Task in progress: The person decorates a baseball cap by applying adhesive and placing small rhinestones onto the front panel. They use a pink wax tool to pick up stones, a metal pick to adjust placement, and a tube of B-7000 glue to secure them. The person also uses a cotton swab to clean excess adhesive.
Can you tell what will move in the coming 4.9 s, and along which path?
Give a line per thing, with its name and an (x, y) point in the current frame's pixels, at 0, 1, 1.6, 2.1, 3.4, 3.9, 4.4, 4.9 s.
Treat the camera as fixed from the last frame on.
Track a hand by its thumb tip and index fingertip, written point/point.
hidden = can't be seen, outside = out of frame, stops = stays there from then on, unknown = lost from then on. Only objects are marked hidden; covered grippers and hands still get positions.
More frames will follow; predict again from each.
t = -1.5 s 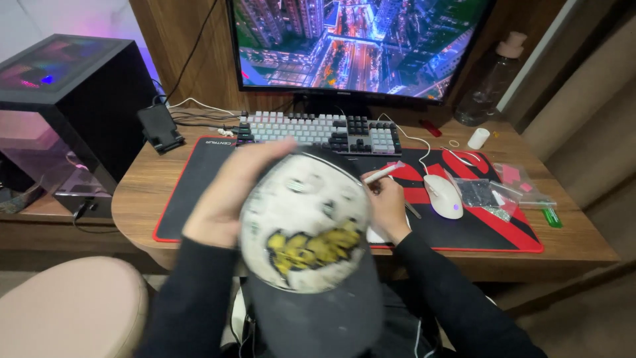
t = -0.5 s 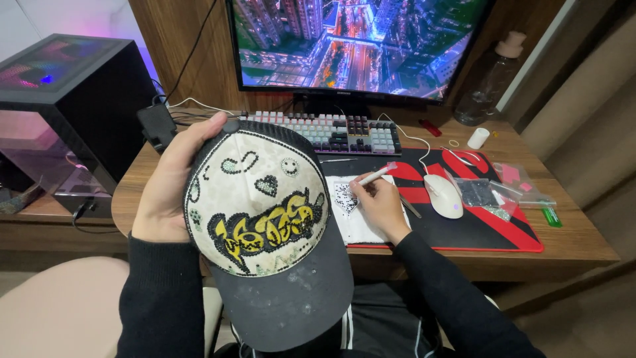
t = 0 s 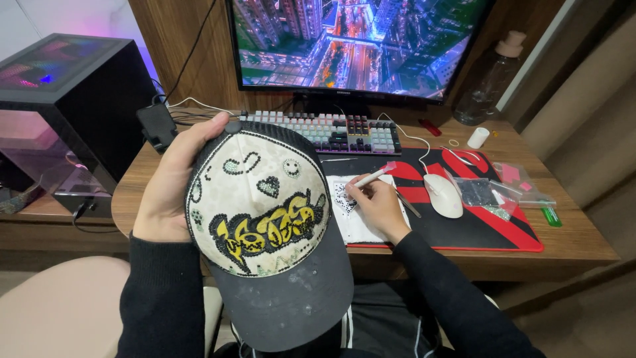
black and white baseball cap: (270, 227) (276, 228) (301, 237) (327, 256) stops
white and pink wax pen: (372, 177) (371, 177) (423, 145) (426, 210) (428, 219) (427, 215) (429, 217) (465, 195)
left hand: (228, 107)/(242, 128) (242, 106)/(248, 128) (289, 129)/(293, 150) (340, 163)/(323, 204) (344, 159)/(316, 201) (345, 158)/(323, 203) (346, 158)/(317, 201) (341, 156)/(307, 195)
right hand: (347, 188)/(346, 188) (347, 188)/(346, 188) (393, 150)/(388, 153) (371, 211)/(369, 210) (368, 220)/(368, 220) (370, 217)/(370, 212) (370, 217)/(370, 212) (393, 194)/(391, 196)

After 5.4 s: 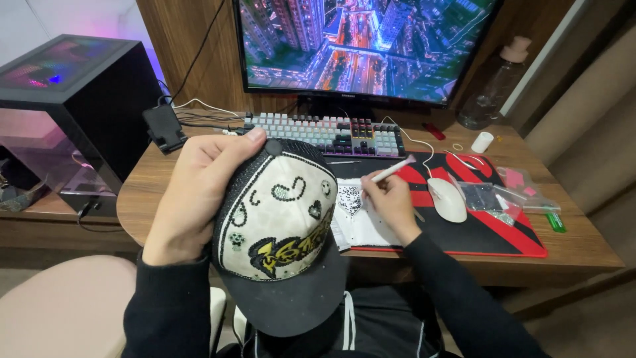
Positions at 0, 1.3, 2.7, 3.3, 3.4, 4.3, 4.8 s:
black and white baseball cap: (280, 233) (283, 233) (287, 238) (320, 256) (322, 260) stops
white and pink wax pen: (391, 171) (384, 174) (390, 172) (439, 205) (427, 213) (429, 221) (424, 219)
left hand: (264, 133)/(275, 172) (269, 135)/(273, 177) (278, 138)/(279, 182) (337, 165)/(307, 202) (342, 169)/(312, 205) stops
right hand: (365, 178)/(363, 180) (363, 180)/(361, 186) (367, 177)/(365, 182) (384, 203)/(377, 205) (375, 212)/(369, 213) (368, 221)/(365, 227) (366, 220)/(361, 224)

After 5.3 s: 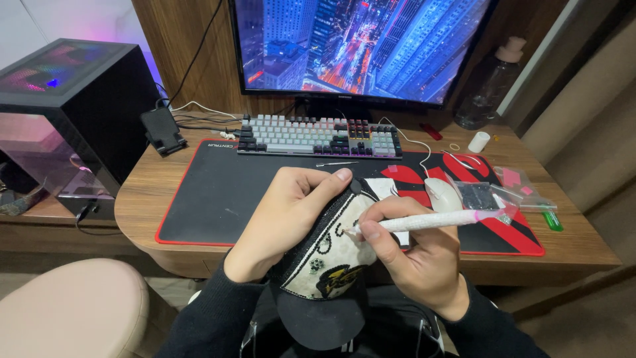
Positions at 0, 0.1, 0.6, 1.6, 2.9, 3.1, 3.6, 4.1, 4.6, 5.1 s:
black and white baseball cap: (323, 263) (324, 263) (298, 239) (288, 232) (328, 250) (303, 234) (302, 222) (303, 225) (305, 225) (321, 239)
white and pink wax pen: (427, 221) (428, 221) (432, 148) (385, 175) (461, 163) (443, 145) (392, 170) (388, 169) (386, 169) (451, 140)
left hand: (349, 170)/(313, 207) (350, 171)/(318, 210) (305, 148)/(278, 187) (289, 138)/(276, 185) (345, 159)/(307, 194) (317, 145)/(288, 179) (303, 130)/(296, 177) (306, 132)/(295, 181) (309, 134)/(295, 181) (333, 149)/(297, 184)
right hand: (370, 221)/(365, 225) (370, 222)/(365, 226) (399, 151)/(397, 158) (364, 180)/(364, 186) (433, 163)/(427, 178) (408, 149)/(406, 159) (369, 176)/(367, 181) (368, 175)/(367, 183) (367, 175)/(365, 184) (411, 141)/(407, 148)

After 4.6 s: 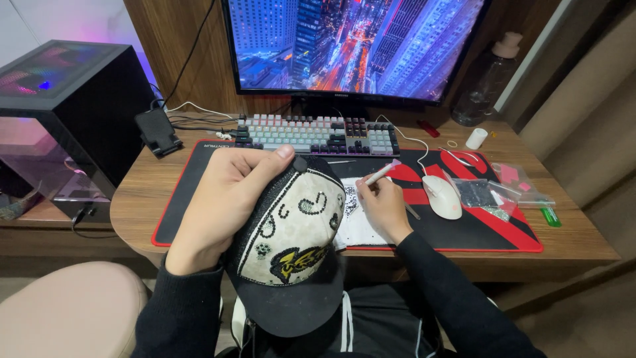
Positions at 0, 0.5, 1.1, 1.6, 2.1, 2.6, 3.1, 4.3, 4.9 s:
black and white baseball cap: (288, 244) (305, 257) (313, 267) (307, 270) (308, 267) (307, 268) (302, 254) (292, 235) (293, 235)
white and pink wax pen: (379, 174) (442, 148) (421, 223) (415, 230) (411, 231) (411, 233) (451, 152) (380, 174) (378, 173)
left hand: (291, 147)/(277, 197) (318, 163)/(280, 200) (340, 171)/(300, 211) (337, 174)/(297, 216) (337, 173)/(296, 212) (338, 174)/(297, 213) (316, 157)/(276, 196) (289, 140)/(261, 188) (292, 139)/(271, 187)
right hand: (359, 181)/(358, 190) (401, 149)/(397, 156) (357, 223)/(356, 224) (355, 230)/(351, 230) (351, 230)/(349, 227) (350, 233)/(348, 231) (402, 154)/(399, 162) (359, 180)/(358, 190) (358, 180)/(356, 188)

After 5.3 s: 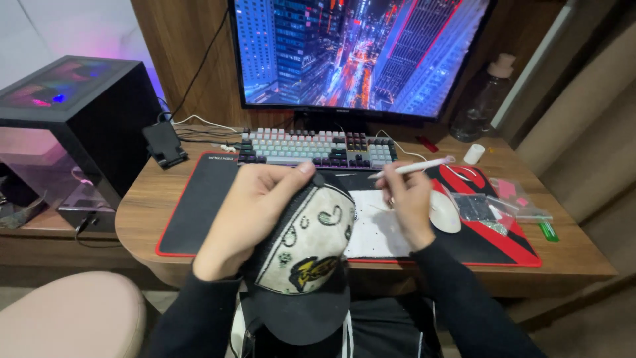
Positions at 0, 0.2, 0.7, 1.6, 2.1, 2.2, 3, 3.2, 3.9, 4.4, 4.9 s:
black and white baseball cap: (300, 257) (305, 264) (307, 269) (303, 270) (303, 273) (307, 274) (309, 272) (311, 273) (310, 274) (325, 263) (339, 251)
white and pink wax pen: (413, 167) (445, 152) (402, 216) (396, 227) (396, 232) (405, 226) (405, 219) (409, 221) (409, 223) (444, 194) (394, 201)
left hand: (310, 161)/(278, 199) (323, 168)/(287, 205) (336, 176)/(295, 214) (336, 177)/(293, 216) (336, 181)/(291, 217) (336, 180)/(292, 217) (336, 177)/(295, 213) (337, 177)/(298, 214) (337, 179)/(295, 213) (321, 170)/(291, 208) (299, 166)/(308, 192)
right hand: (384, 169)/(380, 173) (407, 160)/(404, 168) (355, 223)/(350, 224) (350, 228)/(344, 230) (349, 232)/(344, 238) (352, 229)/(347, 234) (355, 223)/(350, 228) (357, 224)/(352, 228) (355, 226)/(350, 231) (389, 195)/(381, 200) (385, 160)/(375, 154)

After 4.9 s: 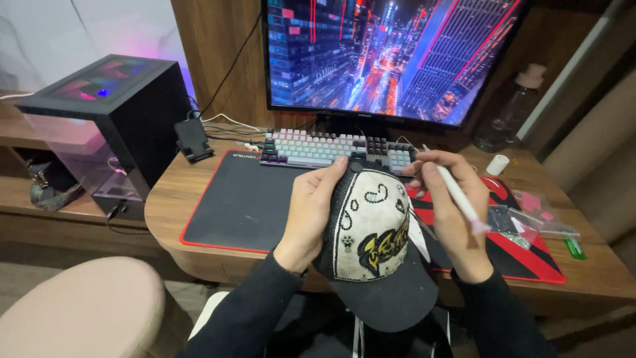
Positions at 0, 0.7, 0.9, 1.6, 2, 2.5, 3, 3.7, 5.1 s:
black and white baseball cap: (376, 244) (370, 251) (372, 253) (322, 210) (313, 208) (336, 235) (371, 256) (390, 218) (390, 201)
white and pink wax pen: (457, 194) (420, 187) (427, 191) (445, 203) (412, 221) (412, 221) hidden hidden hidden
metal tweezers pick: hidden hidden hidden hidden (433, 222) (446, 198) (498, 210) (458, 196) (449, 211)
left hand: (343, 161)/(349, 187) (347, 156)/(349, 184) (349, 157)/(350, 186) (282, 119)/(291, 146) (280, 113)/(288, 141) (323, 139)/(324, 164) (391, 165)/(351, 203) (373, 147)/(348, 190) (355, 150)/(346, 196)
right hand: (430, 161)/(419, 155) (400, 167)/(389, 158) (407, 163)/(389, 159) (447, 192)/(433, 182) (433, 213)/(423, 202) (438, 190)/(439, 192) (457, 219)/(462, 203) (434, 193)/(444, 186) (417, 193)/(423, 196)

